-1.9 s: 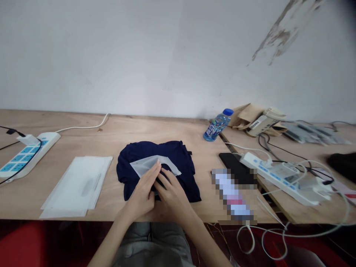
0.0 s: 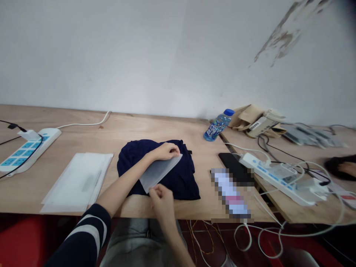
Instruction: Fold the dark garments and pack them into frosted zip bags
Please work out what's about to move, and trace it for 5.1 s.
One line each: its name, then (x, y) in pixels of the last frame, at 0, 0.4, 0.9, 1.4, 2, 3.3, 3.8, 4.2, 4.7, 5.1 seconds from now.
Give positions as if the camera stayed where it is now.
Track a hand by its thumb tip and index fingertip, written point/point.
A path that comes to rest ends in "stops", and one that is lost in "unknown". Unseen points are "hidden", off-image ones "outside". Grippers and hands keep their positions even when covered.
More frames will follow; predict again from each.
frosted zip bag: (159, 171) (166, 163) (158, 163) (162, 136) (159, 127) stops
navy garment: (175, 178) (175, 178) (175, 178) (175, 178) (159, 167) (159, 166) (159, 166) (156, 180) stops
left hand: (177, 156)/(179, 158) (154, 130)/(154, 134) (136, 165)/(136, 157) (131, 175)/(129, 162) (131, 159)/(132, 153) (133, 146)/(134, 144) (118, 163)/(118, 164) (117, 193)/(121, 191) (170, 187)/(174, 183) (193, 188)/(187, 172)
right hand: (154, 185)/(155, 193) (196, 169)/(190, 172) (170, 164)/(172, 166) (172, 138)/(174, 137) (176, 142)/(173, 141) (190, 143)/(191, 143) (196, 167)/(202, 168) (197, 197)/(198, 191) (186, 169)/(185, 168) (185, 166)/(186, 169)

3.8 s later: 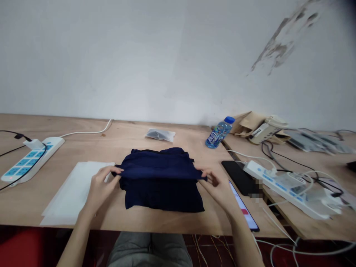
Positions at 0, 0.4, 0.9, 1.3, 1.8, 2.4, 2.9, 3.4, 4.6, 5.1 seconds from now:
navy garment: (160, 177) (158, 191) (156, 191) (159, 192) (156, 190) (157, 189) (165, 188) (153, 186) (166, 190) (176, 183)
left hand: (119, 173)/(119, 173) (118, 205)/(122, 202) (172, 198)/(176, 194) (196, 200)/(189, 183) (156, 179)/(153, 166) (173, 179)/(172, 179) (183, 171)/(178, 176) (142, 173)/(136, 178) (165, 187)/(170, 181) (170, 180)/(173, 173)
right hand: (198, 177)/(204, 178) (201, 209)/(201, 203) (189, 179)/(188, 177) (186, 176)/(188, 179) (176, 192)/(172, 189) (179, 200)/(175, 199) (181, 197)/(189, 187) (146, 209)/(142, 199) (182, 182)/(182, 177) (188, 173)/(188, 165)

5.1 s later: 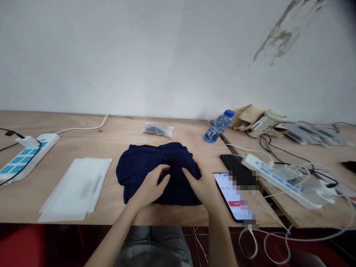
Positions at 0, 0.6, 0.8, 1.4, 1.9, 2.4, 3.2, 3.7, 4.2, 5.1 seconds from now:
frosted zip bag: hidden hidden hidden hidden hidden (81, 187) (107, 171) (136, 157) (151, 158) (152, 165)
navy garment: (174, 178) (164, 191) (165, 191) (165, 180) (165, 184) (162, 186) (162, 186) (162, 184) (164, 182) (163, 181)
left hand: (168, 175)/(171, 168) (148, 200)/(163, 188) (151, 200)/(160, 195) (157, 166)/(156, 161) (152, 180)/(164, 173) (118, 180)/(120, 173) (106, 185)/(106, 178) (137, 171)/(145, 161) (148, 182)/(158, 163) (150, 187)/(164, 168)
right hand: (186, 167)/(186, 160) (176, 203)/(166, 190) (179, 203)/(170, 194) (177, 169)/(176, 167) (171, 190)/(169, 175) (172, 189)/(166, 174) (172, 187)/(166, 175) (169, 185)/(163, 173) (176, 183)/(168, 172) (162, 190)/(156, 176)

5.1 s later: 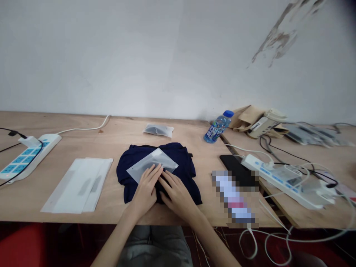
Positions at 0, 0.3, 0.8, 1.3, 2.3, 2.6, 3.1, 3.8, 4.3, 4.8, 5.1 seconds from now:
frosted zip bag: (152, 165) (154, 165) (154, 165) (156, 165) (157, 176) (157, 176) (157, 176) (166, 170) (162, 175) stops
left hand: (150, 187)/(164, 168) (154, 189)/(167, 168) (150, 188)/(165, 167) (152, 187)/(167, 167) (178, 166)/(180, 167) (178, 164)/(177, 165) (181, 163)/(180, 164) (150, 143)/(148, 145) (160, 175)/(161, 162) (147, 174)/(143, 161) (136, 182)/(133, 169)
right hand: (163, 189)/(156, 175) (171, 186)/(164, 176) (175, 194)/(161, 182) unknown

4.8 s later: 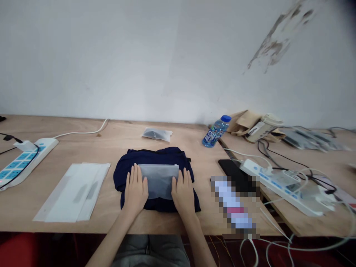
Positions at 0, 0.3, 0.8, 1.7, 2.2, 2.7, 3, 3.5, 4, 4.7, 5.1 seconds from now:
frosted zip bag: (159, 181) (159, 181) (155, 182) (188, 141) stops
navy garment: (157, 159) (157, 159) (157, 159) (159, 178) (158, 178) (156, 176) (156, 184) (157, 192) (150, 192) (150, 191) (140, 192)
left hand: (145, 179)/(141, 165) (134, 187)/(131, 174) (130, 191)/(130, 176) (131, 176)/(132, 168) (130, 154)/(133, 153) (120, 155)/(122, 152) (115, 191)/(119, 188) (120, 189)/(126, 180) (175, 193)/(179, 190) (158, 178)/(160, 175) (150, 178)/(144, 169)
right hand: (175, 178)/(177, 170) (182, 173)/(180, 177) (168, 177)/(175, 172) (181, 153)/(182, 152) (188, 158)/(182, 156) (195, 154)/(190, 152) (203, 186)/(200, 184) (197, 190)/(193, 180) (189, 179)/(187, 179) (179, 178)/(174, 179) (153, 217)/(148, 199)

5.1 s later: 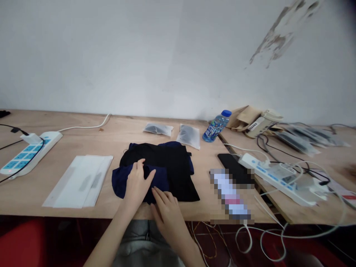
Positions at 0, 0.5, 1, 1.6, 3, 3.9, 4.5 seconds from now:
navy garment: (142, 182) (141, 182) (141, 181) (140, 181) (146, 175) stops
left hand: (151, 170)/(146, 161) (147, 163)/(149, 159) (148, 165)/(150, 161) (148, 164)/(150, 160) (139, 165)/(135, 171) (141, 175)/(140, 161) (133, 170)/(133, 166)
right hand: (154, 204)/(149, 188) (154, 203)/(150, 189) (152, 198)/(153, 196) (150, 205)/(146, 204) (152, 192)/(147, 181) (158, 195)/(154, 185) (152, 165)/(154, 167)

